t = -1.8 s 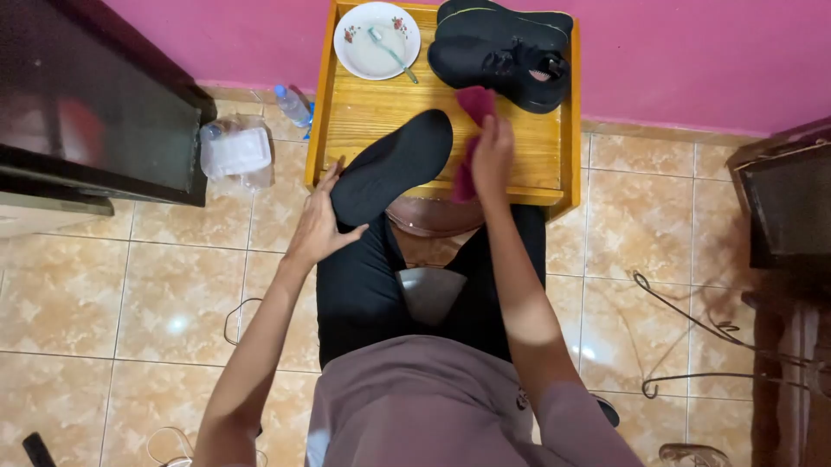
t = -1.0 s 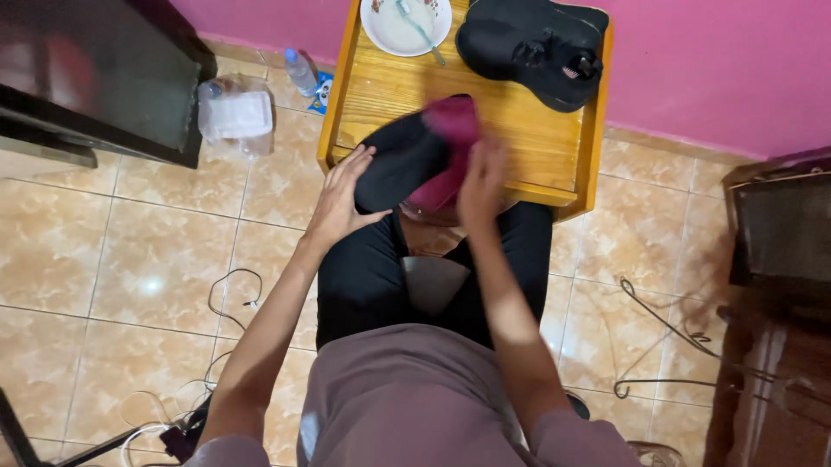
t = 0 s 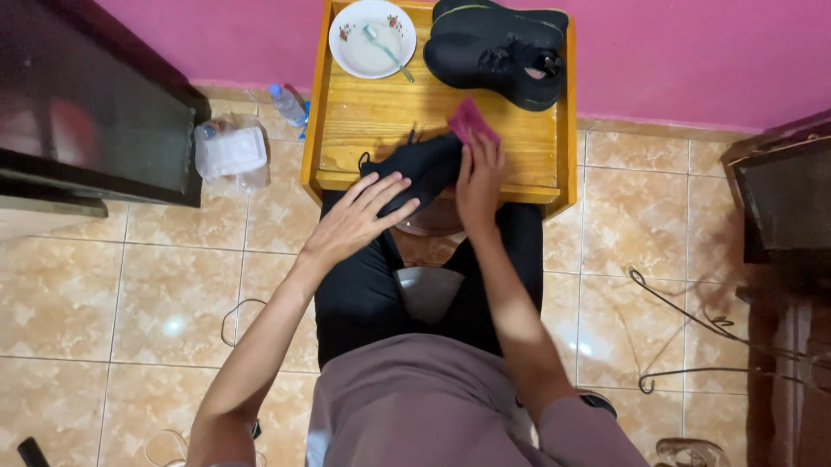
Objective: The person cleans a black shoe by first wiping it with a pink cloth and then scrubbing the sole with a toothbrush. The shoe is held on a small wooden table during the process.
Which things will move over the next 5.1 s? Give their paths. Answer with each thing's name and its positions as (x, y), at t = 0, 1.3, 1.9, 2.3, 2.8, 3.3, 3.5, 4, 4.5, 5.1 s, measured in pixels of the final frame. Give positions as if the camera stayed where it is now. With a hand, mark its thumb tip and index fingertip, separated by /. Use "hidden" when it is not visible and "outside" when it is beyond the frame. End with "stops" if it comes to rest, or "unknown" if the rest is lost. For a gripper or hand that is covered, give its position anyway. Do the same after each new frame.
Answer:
black sneaker: (418, 169) (408, 156) (403, 153) (402, 165) (395, 165) (365, 163) (370, 159) (385, 169) (403, 164) (401, 170)
pink cloth: (473, 127) (492, 138) (398, 199) (456, 105) (365, 231) (409, 160) (390, 219) (456, 164) (429, 234) (423, 268)
left hand: (385, 214)/(422, 200) (398, 210)/(351, 164) (347, 164)/(348, 176) (350, 165)/(359, 181) (338, 183)/(339, 188) (376, 184)/(330, 161) (384, 194)/(323, 157) (404, 223)/(349, 169) (408, 230)/(383, 161) (397, 221)/(417, 181)
right hand: (465, 148)/(466, 132) (512, 119)/(504, 111) (411, 188)/(407, 178) (465, 116)/(460, 94) (375, 204)/(370, 188) (405, 166)/(415, 147) (391, 205)/(395, 198) (458, 151)/(474, 140) (433, 208)/(445, 180) (446, 231)/(438, 230)

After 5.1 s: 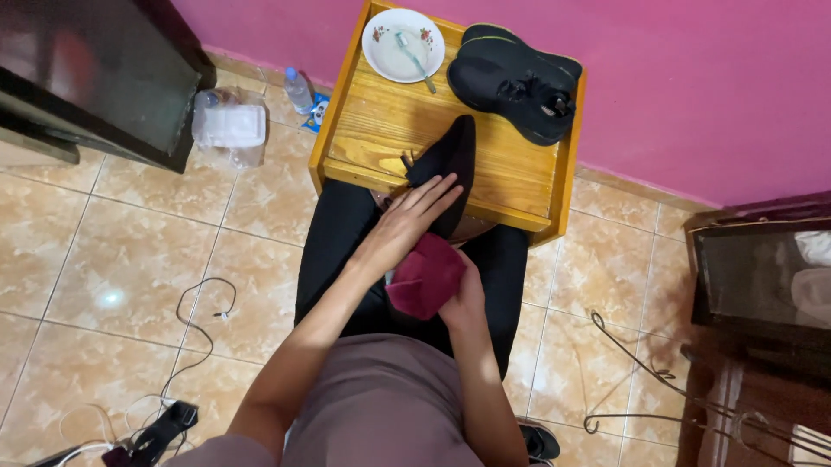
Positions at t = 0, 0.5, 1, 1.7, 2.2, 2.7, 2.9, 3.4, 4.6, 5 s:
black sneaker: (445, 173) (427, 179) (419, 175) (429, 151) (418, 166) (414, 161) (414, 164) (460, 153) (462, 172) (574, 172)
pink cloth: (425, 275) (474, 156) (447, 132) (413, 189) (460, 139) (489, 169) (485, 154) (431, 238) (497, 225) (497, 218)
left hand: (429, 220)/(459, 186) (380, 212)/(428, 187) (373, 208)/(409, 154) (413, 217)/(379, 145) (414, 227)/(403, 157) (389, 225)/(402, 157) (382, 222)/(390, 162) (421, 212)/(472, 187) (432, 192)/(409, 168) (542, 234)/(516, 195)
right hand: (455, 244)/(446, 241) (484, 171)/(477, 156) (457, 148)/(461, 121) (438, 197)/(435, 188) (451, 159)/(453, 148) (503, 168)/(514, 157) (492, 153)/(495, 145) (461, 226)/(467, 211) (525, 219)/(525, 202) (526, 221)/(557, 205)

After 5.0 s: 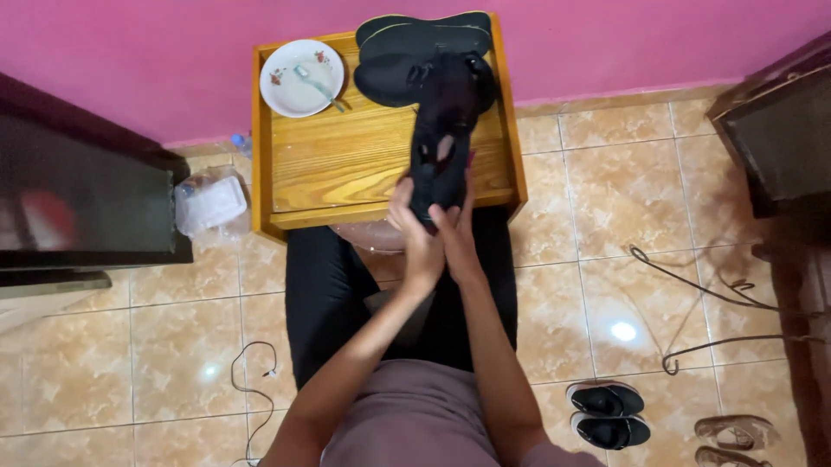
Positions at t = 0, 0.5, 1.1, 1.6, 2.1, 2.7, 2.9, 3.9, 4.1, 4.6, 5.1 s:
black sneaker: (445, 136) (518, 169) (591, 183) (429, 107) (392, 81) stops
black sneaker: (410, 80) (410, 80) (424, 102) (311, 208) (304, 200) (305, 196) (302, 188) (315, 178) (317, 184) (317, 188) (309, 191)
pink cloth: (431, 199) (428, 190) (428, 190) (428, 190) (428, 190) (450, 165) (444, 143) (461, 133) stops
left hand: (456, 208)/(409, 180) (442, 122)/(441, 109) (414, 102)/(405, 77) (294, 200)/(277, 208) (296, 232)/(282, 238) (320, 244)/(274, 225) (320, 239)/(268, 211) (295, 204)/(281, 180) (283, 207)/(276, 191) (298, 201)/(292, 169) (277, 177)/(276, 156)
right hand: (429, 203)/(468, 169) (553, 222)/(551, 196) (650, 223)/(624, 198) (492, 90)/(477, 102) (446, 111)/(463, 87) (458, 151)/(455, 137) (446, 144)/(455, 109) (301, 210)/(324, 174) (313, 211)/(331, 169) (323, 203)/(330, 190) (310, 195)/(317, 183)

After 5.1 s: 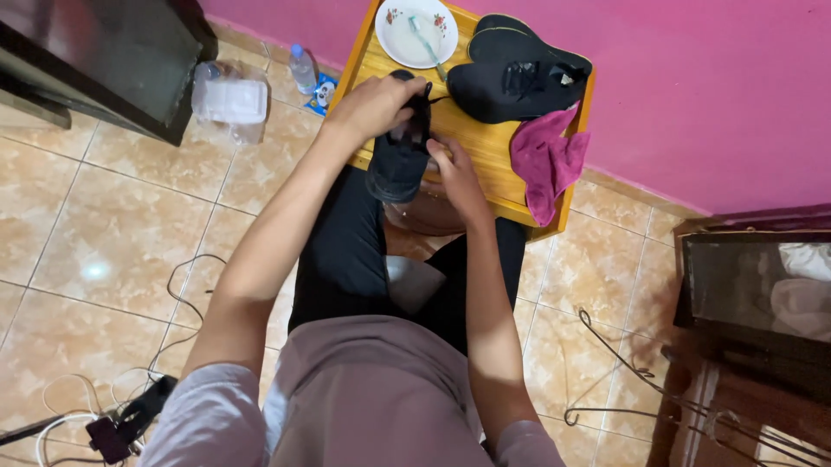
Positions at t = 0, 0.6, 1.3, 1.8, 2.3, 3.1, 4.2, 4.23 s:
black sneaker: (401, 140) (409, 135) (393, 156) (395, 162) (398, 146) (398, 132) (395, 149) (395, 148)
light green toothbrush: (427, 47) (427, 47) (431, 41) (442, 47) (438, 57) (438, 49) (427, 66) (422, 65)
left hand: (403, 114)/(414, 94) (370, 151)/(349, 122) (389, 181)/(349, 142) (378, 175)/(344, 138) (395, 187)/(372, 137) (387, 167)/(365, 108) (376, 188)/(380, 115) (376, 188)/(381, 116)
right hand: (432, 144)/(428, 137) (428, 148)/(434, 144) (437, 70)/(445, 54) (455, 60)/(447, 53) (456, 68)/(448, 64) (460, 64)/(455, 57) (439, 71)/(439, 71) (440, 69)/(440, 70)

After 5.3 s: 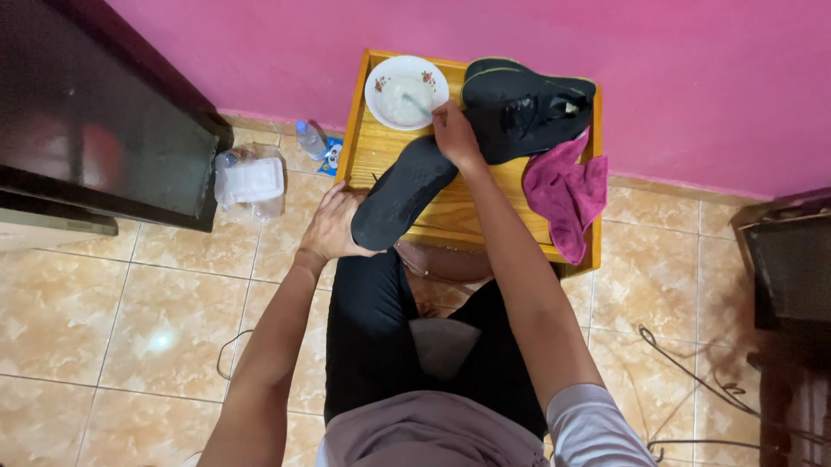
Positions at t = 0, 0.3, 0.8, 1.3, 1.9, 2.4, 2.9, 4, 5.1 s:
black sneaker: (523, 125) (523, 125) (523, 125) (523, 125) (523, 125) (523, 125) (537, 134) (532, 112) (532, 112)
black sneaker: (403, 192) (403, 192) (405, 194) (404, 189) (406, 201) (409, 203) (409, 203) (409, 203) (433, 185)
light green toothbrush: (422, 108) (430, 87) (434, 105) (436, 181) (468, 210) (465, 210) (473, 235) (467, 217) (494, 219)
left hand: (387, 249)/(369, 195) (385, 246)/(365, 196) (384, 245)/(361, 202) (383, 245)/(365, 199) (377, 265)/(373, 199) (401, 178)/(391, 159) (491, 176)/(492, 120) (427, 198)/(393, 161) (396, 235)/(417, 163)
right hand: (435, 119)/(434, 115) (445, 103)/(443, 102) (451, 108)/(449, 113) (456, 210)/(450, 197) (478, 242)/(476, 222) (480, 244)/(475, 228) (484, 256)/(475, 239) (487, 248)/(480, 233) (497, 246)/(499, 229)

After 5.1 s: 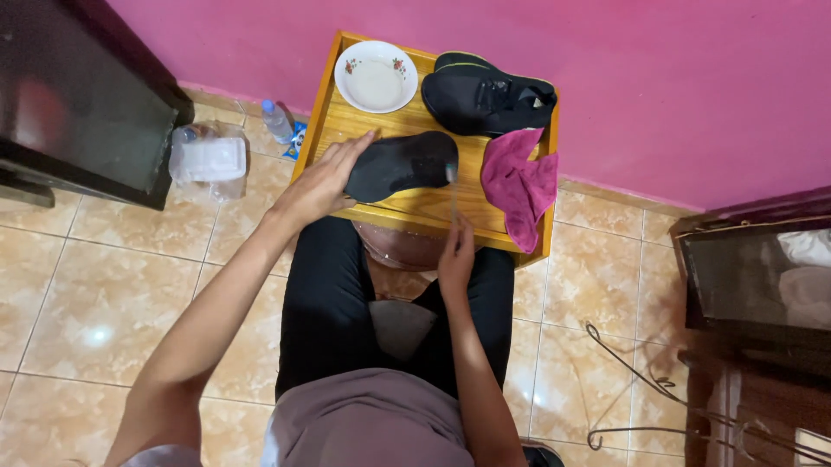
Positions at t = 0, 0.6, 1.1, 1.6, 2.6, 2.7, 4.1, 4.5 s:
light green toothbrush: (453, 198) (396, 196) (428, 182) (451, 162) (474, 180) (469, 189) (403, 194) (395, 186)
left hand: (352, 209)/(373, 134) (351, 212)/(343, 151) (354, 209)/(344, 149) (355, 209)/(348, 146) (357, 210)/(350, 145) (354, 213)/(352, 145) (354, 214)/(345, 150) (354, 213)/(346, 151)
right hand: (454, 225)/(458, 209) (409, 237)/(407, 216) (434, 212)/(441, 193) (450, 192)/(453, 177) (462, 209)/(469, 193) (463, 215)/(468, 200) (413, 235)/(414, 214) (407, 230)/(408, 205)

